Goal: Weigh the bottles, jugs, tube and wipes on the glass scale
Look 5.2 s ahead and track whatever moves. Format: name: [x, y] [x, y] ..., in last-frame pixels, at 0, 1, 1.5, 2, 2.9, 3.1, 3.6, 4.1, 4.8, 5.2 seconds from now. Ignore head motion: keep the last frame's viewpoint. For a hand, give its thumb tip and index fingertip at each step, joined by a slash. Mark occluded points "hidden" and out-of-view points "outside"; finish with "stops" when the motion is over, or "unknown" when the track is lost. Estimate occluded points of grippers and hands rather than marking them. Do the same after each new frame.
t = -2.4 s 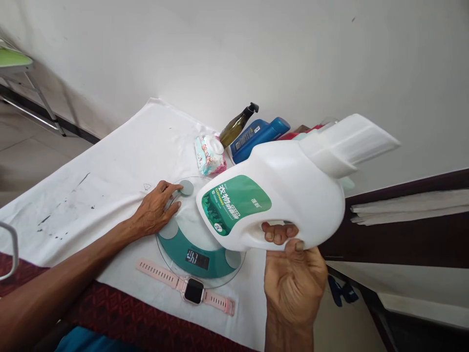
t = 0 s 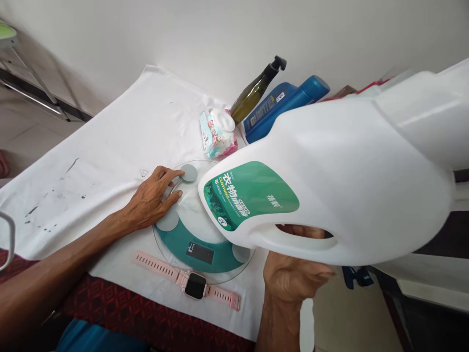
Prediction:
white detergent jug with green label: [308, 184] [214, 74] [180, 33] [201, 58] [203, 48] stops
pack of wet wipes: [218, 133] [218, 133] [218, 133] [218, 133] [215, 134] [229, 134] [233, 217] [229, 221] stops
left hand: [180, 191]/[185, 175] [172, 193]/[182, 176] [173, 198]/[182, 176] [174, 197]/[184, 174] [173, 189]/[181, 174] [172, 190]/[180, 174] [176, 191]/[181, 175] [180, 189]/[183, 174] stops

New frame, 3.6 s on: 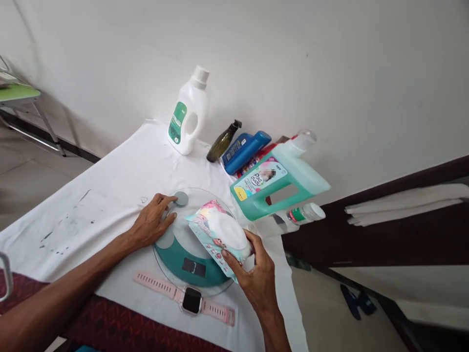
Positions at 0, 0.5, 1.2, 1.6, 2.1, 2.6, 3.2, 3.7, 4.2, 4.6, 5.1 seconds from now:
pack of wet wipes: [220, 235] [219, 239] [220, 239] [220, 239] [221, 240] [223, 239] [223, 238] [223, 237] [223, 236] [224, 238] [242, 240]
right hand: [225, 250]/[236, 231] [255, 255]/[242, 232] [265, 251]/[250, 235] [264, 250]/[249, 238] [258, 248]/[245, 239] [244, 257]/[244, 235] [240, 258]/[243, 234] [242, 262]/[245, 233] [228, 267]/[243, 229] [232, 253]/[241, 234] [262, 238]/[250, 231]

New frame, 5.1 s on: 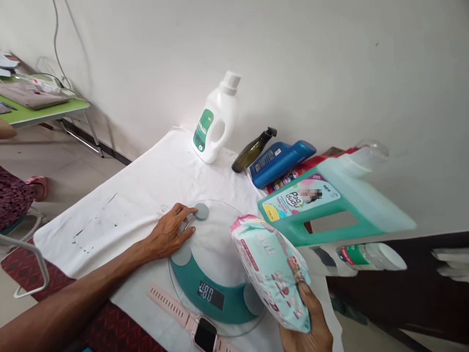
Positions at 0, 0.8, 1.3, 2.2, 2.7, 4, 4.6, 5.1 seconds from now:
pack of wet wipes: [271, 272] [191, 160] stops
clear bottle with white cap: [344, 257] [344, 257] [326, 257] [246, 220] [247, 224] stops
right hand: [301, 277]/[283, 264] [200, 172]/[213, 162] [339, 245]/[376, 260] [236, 211]/[244, 204] [295, 270]/[288, 258] [282, 265]/[278, 263] [253, 263]/[265, 242] [224, 232]/[244, 216]

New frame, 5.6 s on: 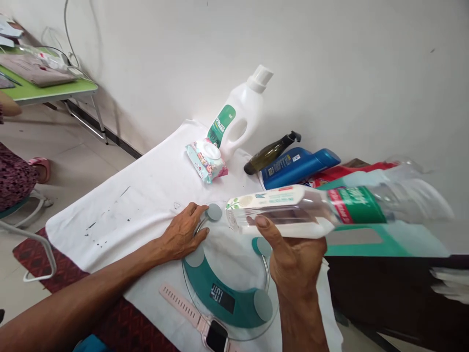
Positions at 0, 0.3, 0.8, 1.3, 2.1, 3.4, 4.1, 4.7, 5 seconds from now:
clear bottle with white cap: [308, 209] [207, 175] [194, 148] [200, 144] stops
large green detergent jug: [363, 220] [363, 220] [363, 220] [363, 220] [363, 220] [357, 208] [358, 210] [385, 275] [341, 268]
left hand: [205, 229]/[210, 211] [203, 230]/[210, 213] [202, 228]/[207, 220] [204, 226]/[211, 212] [209, 224]/[214, 210] [211, 222]/[215, 208] [209, 225]/[215, 210] [208, 222]/[212, 212] [202, 220]/[210, 212]
right hand: [249, 215]/[268, 199] [186, 184]/[202, 170] [180, 153]/[201, 146] [206, 176]/[222, 168] [259, 179]/[278, 181] [311, 209]/[336, 220] [361, 214]/[368, 241] [406, 296]/[408, 339] [337, 281]/[346, 314]

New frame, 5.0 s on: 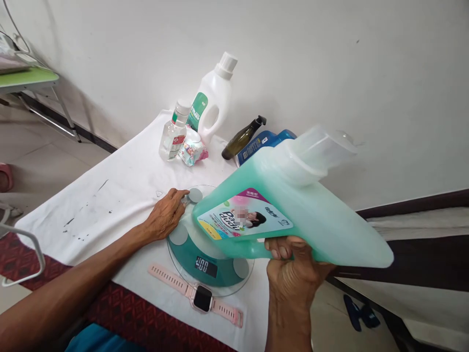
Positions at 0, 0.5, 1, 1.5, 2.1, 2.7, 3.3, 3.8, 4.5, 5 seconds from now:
large green detergent jug: [278, 210] [279, 206] [290, 203] [290, 203] [290, 203] [290, 203] [285, 207] [270, 183] [242, 138] [160, 127]
left hand: [183, 203]/[190, 195] [188, 207]/[191, 195] [189, 207]/[191, 194] [190, 207]/[192, 194] [190, 207]/[192, 193] [189, 208]/[192, 194] [188, 210]/[192, 195] stops
right hand: [283, 226]/[292, 250] [320, 256]/[284, 250] [276, 243]/[266, 261] [262, 242]/[259, 262] [261, 245]/[262, 266] [319, 263]/[285, 237] [293, 232]/[295, 250] unknown

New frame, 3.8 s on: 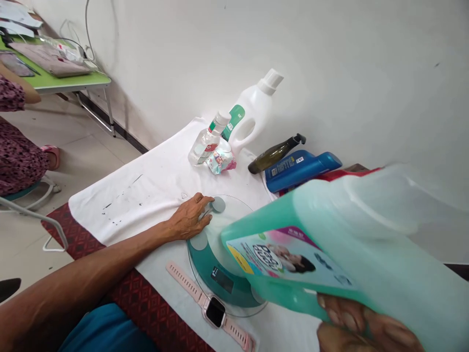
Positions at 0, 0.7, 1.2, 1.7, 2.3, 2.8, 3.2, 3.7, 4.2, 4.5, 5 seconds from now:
large green detergent jug: [318, 206] [298, 156] [201, 132] [211, 129] stops
red OMO detergent jug: [341, 176] [341, 176] [341, 176] [341, 176] [338, 190] [352, 201] [416, 240] [302, 223] [299, 226] [298, 226] [294, 223]
left hand: [209, 216]/[216, 202] [207, 219]/[213, 204] [208, 218]/[215, 204] [211, 212]/[216, 197] [216, 214]/[217, 196] [215, 211]/[218, 197] [217, 210]/[217, 199] [214, 204]/[217, 201] stops

